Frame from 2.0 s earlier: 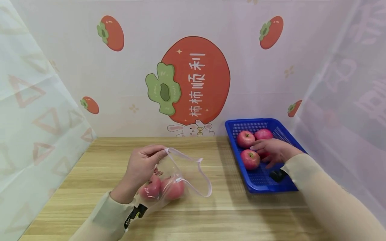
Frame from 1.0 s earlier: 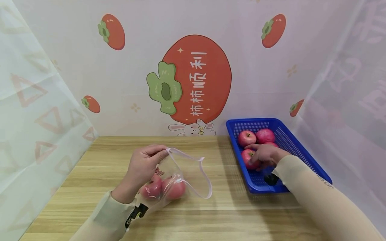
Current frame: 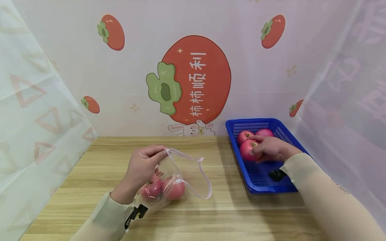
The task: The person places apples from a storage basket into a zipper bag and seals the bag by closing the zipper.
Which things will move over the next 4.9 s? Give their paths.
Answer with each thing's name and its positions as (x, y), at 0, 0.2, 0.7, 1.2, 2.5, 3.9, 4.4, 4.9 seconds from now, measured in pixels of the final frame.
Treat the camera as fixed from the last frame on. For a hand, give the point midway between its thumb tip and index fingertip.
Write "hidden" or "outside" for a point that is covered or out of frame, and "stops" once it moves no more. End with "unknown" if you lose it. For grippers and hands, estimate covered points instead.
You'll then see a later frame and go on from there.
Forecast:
clear zipper bag: (176, 179) (176, 179) (177, 180) (178, 180) (171, 188) (175, 187) stops
red-yellow apple: (250, 150) (249, 149) (248, 143) (222, 159) (190, 163) (198, 176) stops
left hand: (169, 153) (169, 153) (170, 153) (172, 152) (181, 153) (176, 150) (177, 147) (175, 153)
right hand: (250, 147) (249, 145) (248, 141) (222, 155) (198, 159) (224, 150) (268, 134) unknown

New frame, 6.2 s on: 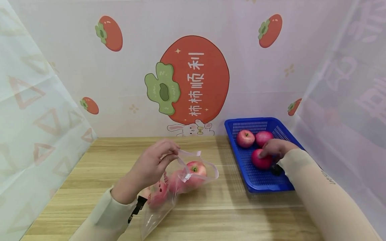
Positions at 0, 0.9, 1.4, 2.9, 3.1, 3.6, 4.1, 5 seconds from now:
clear zipper bag: (174, 186) (172, 188) (172, 188) (169, 191) (169, 191) (167, 191) (167, 193) (170, 193)
deep red apple: (262, 159) (257, 162) (254, 151) (196, 167) (194, 166) (171, 177) stops
right hand: (262, 156) (252, 158) (252, 145) (194, 166) (193, 166) (192, 165) (195, 162) (247, 122)

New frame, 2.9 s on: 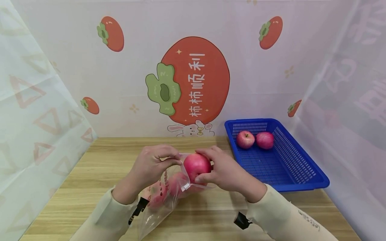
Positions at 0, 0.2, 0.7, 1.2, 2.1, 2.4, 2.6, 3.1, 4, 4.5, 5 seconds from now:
deep red apple: (197, 167) (195, 166) (171, 177) stops
pale red apple: (245, 139) (245, 139) (245, 139) (245, 139) (245, 139) (245, 139) (244, 139) (241, 143) (244, 151) (246, 153) (247, 156)
right hand: (195, 166) (193, 166) (192, 165) (196, 163) (247, 123) (252, 132) (251, 136) (251, 136) (252, 148) (249, 151) (250, 157)

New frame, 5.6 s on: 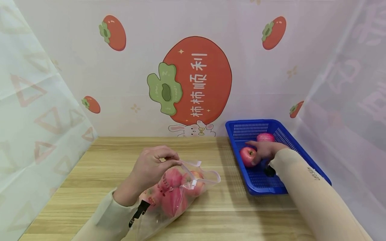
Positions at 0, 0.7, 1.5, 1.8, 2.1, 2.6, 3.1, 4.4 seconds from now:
pale red apple: (249, 157) (251, 150) (228, 144) (215, 159) (205, 167) (198, 170) (192, 171) (174, 179)
right hand: (250, 156) (249, 150) (226, 144) (211, 159) (201, 167) (196, 169) (193, 171) (199, 162)

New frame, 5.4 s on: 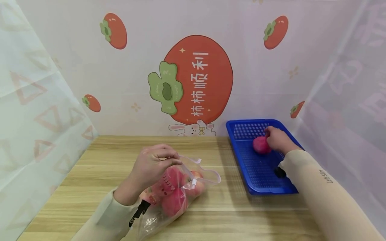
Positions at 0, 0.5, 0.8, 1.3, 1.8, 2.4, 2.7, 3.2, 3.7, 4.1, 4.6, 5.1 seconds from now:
pink-red apple: (261, 153) (259, 157) (258, 158) (255, 160) (253, 159) (230, 138) (213, 153) (200, 168) (194, 171) (183, 172) stops
left hand: (180, 162) (179, 162) (179, 162) (180, 162) (180, 163) (181, 163) (181, 163) (181, 163) (182, 163) (180, 162) (178, 163) (172, 162)

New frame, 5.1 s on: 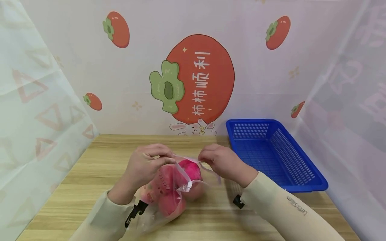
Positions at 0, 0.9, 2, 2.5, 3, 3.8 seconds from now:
clear zipper bag: (173, 189) (192, 179) (194, 177) (185, 178) (183, 189) (186, 193)
left hand: (174, 161) (171, 193) (151, 161) (166, 162) (174, 167) (174, 170)
right hand: (200, 161) (216, 147) (236, 147) (206, 162) (178, 167) (184, 170)

